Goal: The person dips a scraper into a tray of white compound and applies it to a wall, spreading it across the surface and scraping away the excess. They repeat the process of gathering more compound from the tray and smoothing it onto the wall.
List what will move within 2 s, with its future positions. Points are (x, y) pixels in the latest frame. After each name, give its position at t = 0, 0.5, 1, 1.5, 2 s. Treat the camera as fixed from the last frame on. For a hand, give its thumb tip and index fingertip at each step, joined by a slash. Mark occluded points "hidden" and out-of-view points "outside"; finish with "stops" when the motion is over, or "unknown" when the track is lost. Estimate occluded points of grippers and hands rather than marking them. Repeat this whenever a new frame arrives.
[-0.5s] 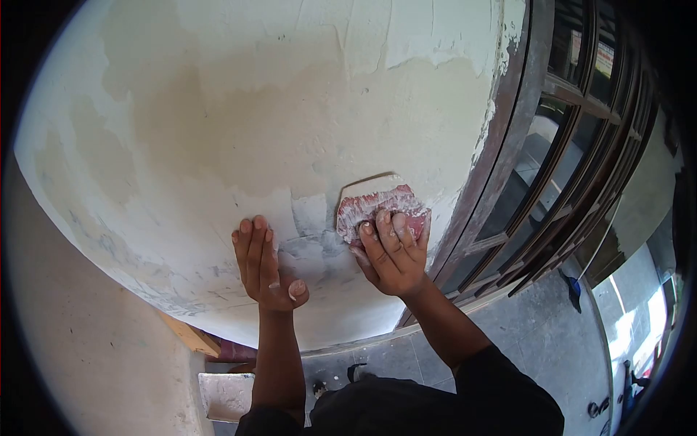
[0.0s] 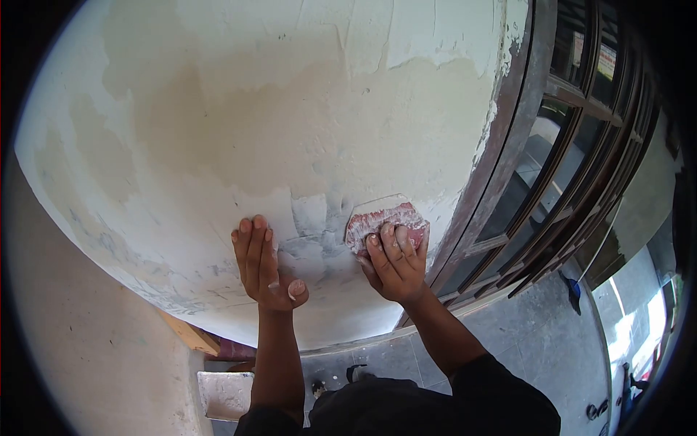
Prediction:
red plastic scraper: (387, 226) (374, 234) (381, 249) (386, 286) (249, 355)
left hand: (292, 280)/(264, 229) (291, 280)/(262, 229) (292, 279)/(262, 228) (273, 332)/(248, 280) (213, 429)/(202, 406)
right hand: (363, 263)/(369, 242) (355, 268)/(355, 251) (367, 278)/(367, 264) (403, 342)/(389, 297) (275, 354)/(258, 344)

